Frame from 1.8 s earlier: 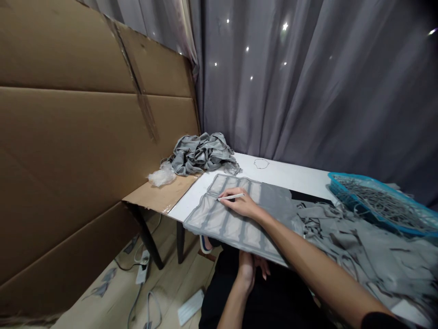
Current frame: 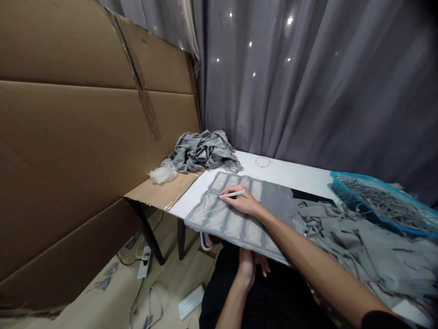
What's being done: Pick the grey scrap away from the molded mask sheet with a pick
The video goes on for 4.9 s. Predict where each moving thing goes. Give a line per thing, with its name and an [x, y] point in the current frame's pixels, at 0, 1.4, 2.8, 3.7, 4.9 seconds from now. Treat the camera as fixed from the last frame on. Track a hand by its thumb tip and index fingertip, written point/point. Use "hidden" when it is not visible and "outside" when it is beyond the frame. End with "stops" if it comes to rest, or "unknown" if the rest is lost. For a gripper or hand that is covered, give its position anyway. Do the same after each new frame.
white pick tool: [233, 194] [231, 204] [226, 205] [218, 214] [212, 229]
left hand: [252, 238]/[265, 252] [252, 236]/[267, 247] [243, 249]/[249, 257] [204, 225]/[208, 246] [191, 217]/[198, 232]
right hand: [222, 198]/[220, 200] [223, 204]/[217, 203] [216, 205]/[216, 209] [203, 218]/[203, 221] [197, 223]/[198, 229]

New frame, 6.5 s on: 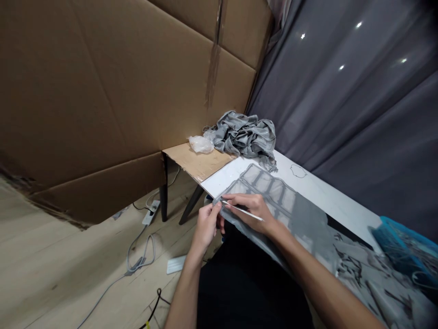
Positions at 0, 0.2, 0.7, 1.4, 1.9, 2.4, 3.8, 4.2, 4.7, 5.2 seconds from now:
white pick tool: [243, 211] [240, 217] [241, 217] [242, 214] [241, 220] [247, 203] [255, 189] [255, 189] [254, 190] [252, 193]
right hand: [228, 207]/[226, 213] [227, 207]/[225, 212] [226, 204]/[225, 208] [228, 205]/[224, 209] [227, 206]/[225, 213] [232, 194]/[228, 197] [242, 185]/[241, 190] [242, 186]/[242, 192] [242, 185]/[242, 191] [241, 184]/[237, 186]

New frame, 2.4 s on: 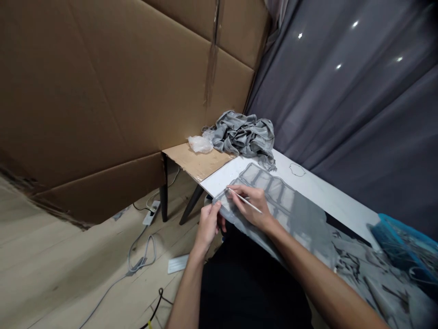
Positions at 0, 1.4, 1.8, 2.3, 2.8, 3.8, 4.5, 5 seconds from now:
white pick tool: [246, 201] [254, 188] [254, 188] [253, 189] [251, 191] [256, 182] [254, 186] [251, 189]
right hand: [231, 193]/[228, 195] [241, 184]/[241, 189] [241, 185]/[241, 191] [241, 184]/[241, 190] [240, 183]/[236, 185] [241, 181]/[246, 188] [240, 184]/[241, 190] [241, 182]/[236, 185]

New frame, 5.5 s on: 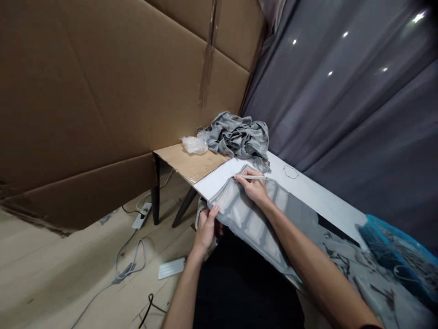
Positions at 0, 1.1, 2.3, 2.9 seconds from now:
white pick tool: [251, 177] [252, 183] [246, 194] [251, 179]
right hand: [235, 175]/[239, 182] [236, 184]/[241, 190] [235, 188]/[235, 193] [235, 173]/[241, 182]

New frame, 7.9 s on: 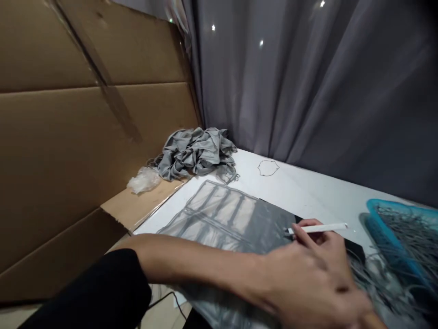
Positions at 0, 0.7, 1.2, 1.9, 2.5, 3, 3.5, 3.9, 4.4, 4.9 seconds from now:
white pick tool: [317, 228] [324, 246] [331, 259] [331, 260] [307, 226] [308, 225] [305, 225] stops
left hand: [367, 328]/[346, 310] [271, 286]/[290, 270] [278, 297]/[292, 273] [276, 293]/[293, 281] [274, 287]/[296, 278] [275, 287]/[295, 276] [276, 292]/[294, 277] stops
right hand: [295, 227]/[297, 233] [296, 243]/[303, 251] [298, 251]/[302, 259] [297, 249]/[300, 257] [290, 235]/[302, 239] [289, 235]/[302, 239] [286, 235]/[300, 240] stops

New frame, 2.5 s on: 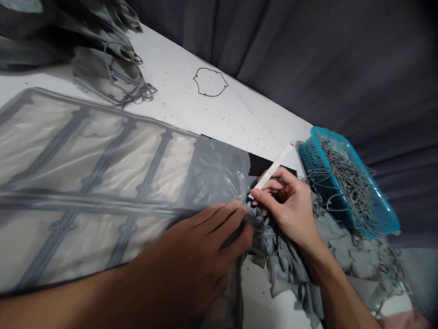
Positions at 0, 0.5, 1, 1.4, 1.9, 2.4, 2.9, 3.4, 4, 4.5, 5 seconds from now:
white pick tool: [271, 171] [272, 169] [267, 170] [266, 170] [266, 172] [268, 168] [267, 169] [266, 169] [268, 171] [276, 174] [292, 208]
left hand: [230, 259]/[252, 232] [230, 259]/[252, 231] [232, 262]/[250, 233] [235, 263]/[252, 232] [231, 264]/[250, 233] [233, 263]/[249, 233] [233, 263]/[249, 233] [232, 261]/[249, 233] [230, 261]/[249, 234] [233, 264]/[248, 233] [236, 267]/[249, 230]
right hand: [249, 188]/[260, 186] [247, 187]/[261, 187] [244, 188]/[257, 188] [243, 189]/[257, 189] [247, 191]/[257, 187] [247, 187]/[258, 185] [246, 188]/[258, 187] [244, 187]/[257, 188] [244, 186]/[261, 191] [245, 191]/[253, 196] [245, 199]/[257, 212]

